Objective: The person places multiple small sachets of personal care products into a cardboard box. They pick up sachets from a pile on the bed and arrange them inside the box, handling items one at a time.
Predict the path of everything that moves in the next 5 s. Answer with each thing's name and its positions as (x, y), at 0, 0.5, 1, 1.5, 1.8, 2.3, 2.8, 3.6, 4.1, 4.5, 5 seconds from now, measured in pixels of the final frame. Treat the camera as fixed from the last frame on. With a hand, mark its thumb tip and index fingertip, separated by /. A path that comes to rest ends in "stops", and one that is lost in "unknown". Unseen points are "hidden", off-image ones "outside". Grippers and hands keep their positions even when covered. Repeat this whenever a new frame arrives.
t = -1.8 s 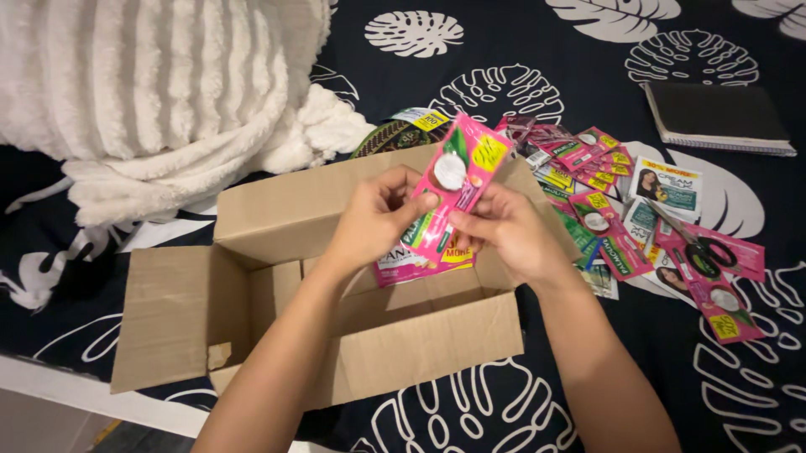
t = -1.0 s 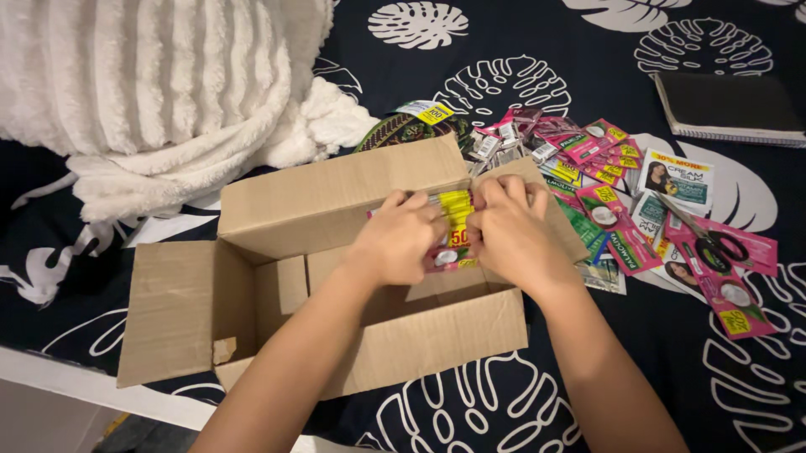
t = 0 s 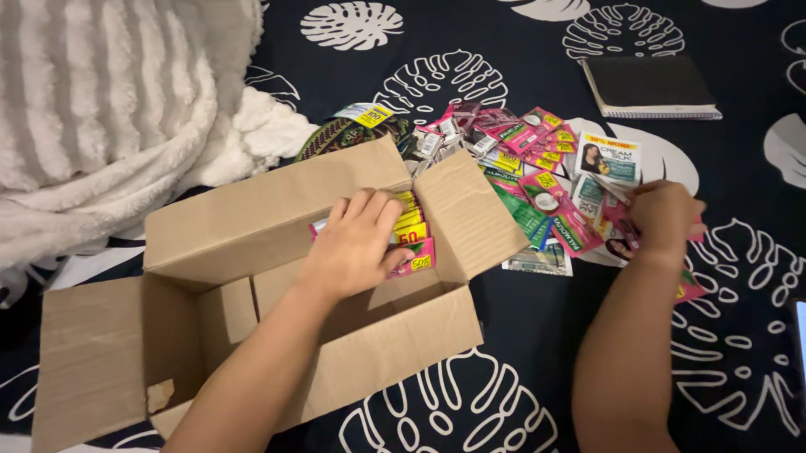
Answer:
pink Palmolive sachet: (655, 221) (603, 212) (487, 147) (449, 169) (413, 193) (400, 233) (387, 269) stops
pink Palmolive sachet: (681, 284) (681, 284) (681, 284) (681, 284) (681, 284) (681, 284) (681, 284) (681, 284) (681, 284) (635, 265) (545, 131)
black-handled scissors: (623, 196) (588, 228) (577, 242) (559, 263) stops
left hand: (407, 258)/(400, 213) (406, 256)/(398, 210) (407, 236)/(389, 208) (381, 203)/(379, 216) (391, 220)/(405, 217) (393, 259)/(399, 242) (372, 277)/(370, 265) (382, 253)/(361, 242) (402, 249)/(383, 236) (398, 244)/(383, 235) (394, 222)/(382, 193)
right hand: (638, 204)/(637, 193) (609, 216)/(611, 202) (519, 145)/(502, 141) (517, 168)/(490, 148) (434, 227)/(402, 217) (425, 221)/(409, 171) (401, 260)/(403, 250) (411, 270)/(412, 242) (590, 213)/(587, 206) (597, 250)/(597, 235) (593, 125)/(597, 101)

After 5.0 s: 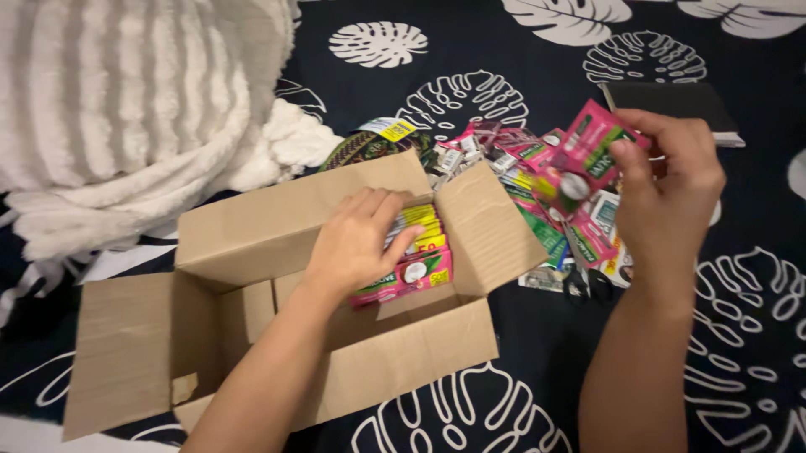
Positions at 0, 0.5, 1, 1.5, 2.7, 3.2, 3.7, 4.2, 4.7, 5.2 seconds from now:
pink Palmolive sachet: hidden (427, 188) (411, 244) (410, 260) (387, 286) (405, 281) stops
pink Palmolive sachet: (587, 235) (587, 235) (587, 235) (587, 235) (587, 235) (566, 202) (558, 182) (517, 156) (427, 212) (399, 245)
left hand: (416, 230)/(406, 201) (423, 237)/(399, 159) (407, 244)/(393, 240) (391, 257)/(385, 260) (400, 211)/(387, 210) (401, 221)/(389, 219) (403, 223)/(391, 220) (401, 207)/(387, 181) (396, 219)/(388, 212) (368, 261)/(361, 244)
right hand: (617, 144)/(621, 122) (508, 175)/(511, 161) (459, 220)/(465, 190) (443, 233)/(441, 210) (411, 284)/(402, 264) (543, 196)/(570, 186) (571, 178)/(573, 163) (553, 146)/(570, 147) (443, 225)/(454, 203) (430, 246)/(435, 229)

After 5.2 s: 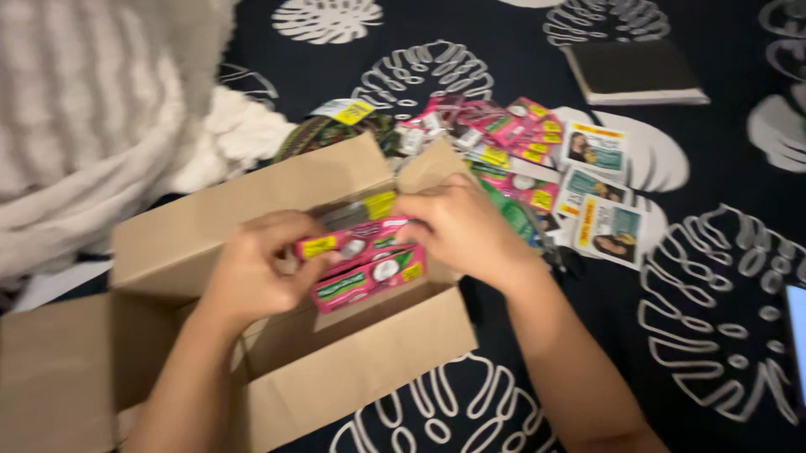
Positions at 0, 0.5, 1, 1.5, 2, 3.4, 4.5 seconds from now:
pink Palmolive sachet: (358, 242) (371, 267) (375, 272) (388, 268) (385, 262) (393, 260) (393, 260)
pink Palmolive sachet: (523, 187) (523, 187) (523, 187) (523, 187) (523, 187) (533, 193) (514, 142)
left hand: (331, 259)/(321, 242) (348, 296)/(335, 291) (349, 285)/(359, 248) (366, 259)/(364, 252) (368, 276)/(364, 220) (386, 286)/(380, 196) (387, 252)/(401, 236)
right hand: (396, 238)/(400, 219) (404, 258)/(406, 259) (407, 258)/(405, 257) (406, 251)/(398, 246) (410, 241)/(402, 235) (527, 212)/(538, 203) (541, 156)/(545, 154)

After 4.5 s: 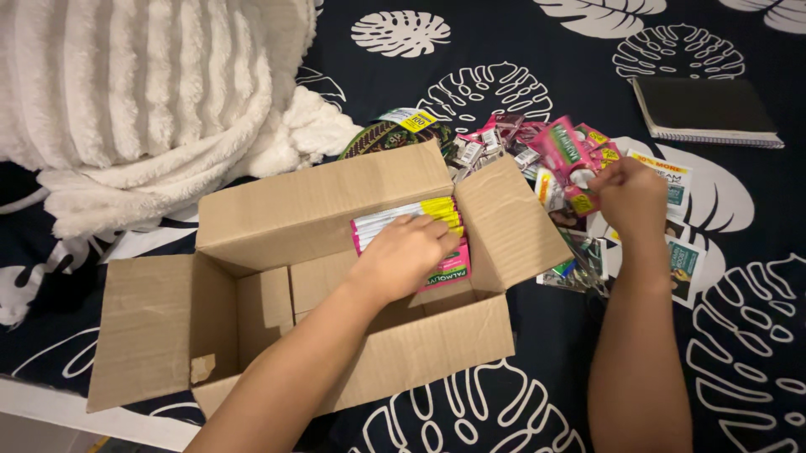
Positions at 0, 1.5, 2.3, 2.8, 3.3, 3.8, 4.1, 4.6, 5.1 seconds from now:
pink Palmolive sachet: (569, 165) (422, 277) (430, 280) (428, 268) (424, 222) (407, 286) (410, 285) (421, 281) (421, 281)
left hand: (436, 256)/(452, 242) (436, 293)/(420, 277) (435, 268)/(414, 256) (448, 282)/(437, 255) (432, 220)/(432, 192) (422, 223)/(404, 218) (401, 269)/(439, 198) (424, 257)/(432, 193) (431, 248)/(437, 195)
right hand: (597, 181)/(601, 180) (470, 268)/(457, 255) (463, 256)/(462, 251) (463, 267)/(465, 258) (442, 244)/(432, 230) (443, 282)/(440, 279) (437, 278)/(439, 268) (561, 158)/(574, 161) (587, 195)/(581, 189)

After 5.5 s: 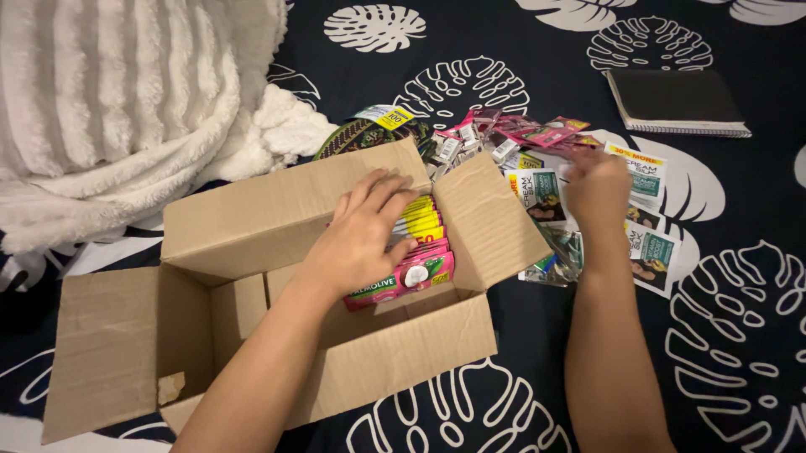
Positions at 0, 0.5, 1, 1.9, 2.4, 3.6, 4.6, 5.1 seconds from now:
pink Palmolive sachet: (552, 135) (523, 105) (386, 195) (394, 287) (408, 287) stops
pink Palmolive sachet: hidden hidden hidden hidden hidden (558, 139) (543, 194) (546, 145)
left hand: (409, 247)/(413, 195) (421, 225)/(411, 218) (375, 178)/(390, 176) (389, 296)/(383, 277) (397, 288)/(388, 267) (421, 242)/(397, 239) (420, 238)/(396, 239) (417, 216)/(399, 159)
right hand: (569, 174)/(572, 164) (601, 126)/(626, 127) (479, 230)/(476, 225) (427, 277)/(428, 266) (428, 282)/(430, 258) (569, 186)/(559, 159) (538, 176)/(552, 163) (567, 135)/(589, 115)

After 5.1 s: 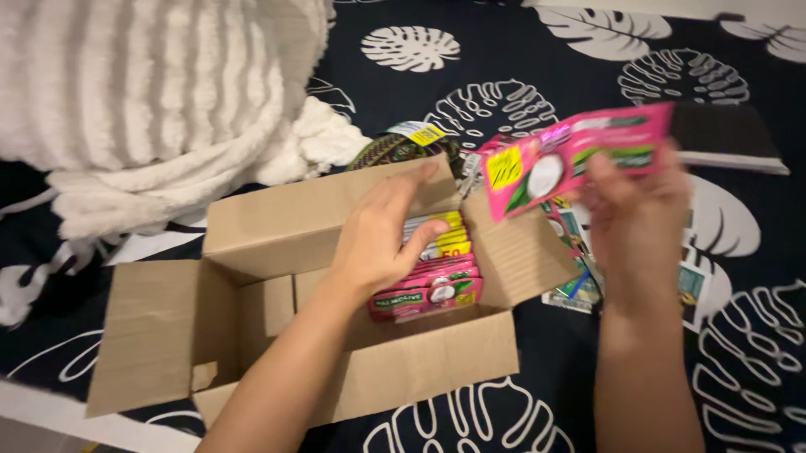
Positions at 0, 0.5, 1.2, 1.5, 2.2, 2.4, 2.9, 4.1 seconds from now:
pink Palmolive sachet: (574, 161) (455, 195) (407, 304) (409, 308) (415, 306) (418, 306) stops
pink Palmolive sachet: hidden (566, 170) (566, 170) (566, 170) (566, 170) (566, 170) (563, 172) (428, 250)
left hand: (445, 223)/(431, 169) (424, 200)/(421, 201) (361, 154)/(381, 179) (407, 175)/(406, 196) (398, 293)/(408, 282) (402, 291)/(410, 286) (430, 258)/(422, 229) (391, 169)/(399, 191)
right hand: (595, 153)/(618, 135) (488, 200)/(483, 169) (423, 299)/(404, 289) (433, 303)/(429, 282) (443, 287)/(447, 281) (443, 280)/(447, 277) (559, 182)/(568, 181) (450, 240)/(443, 235)

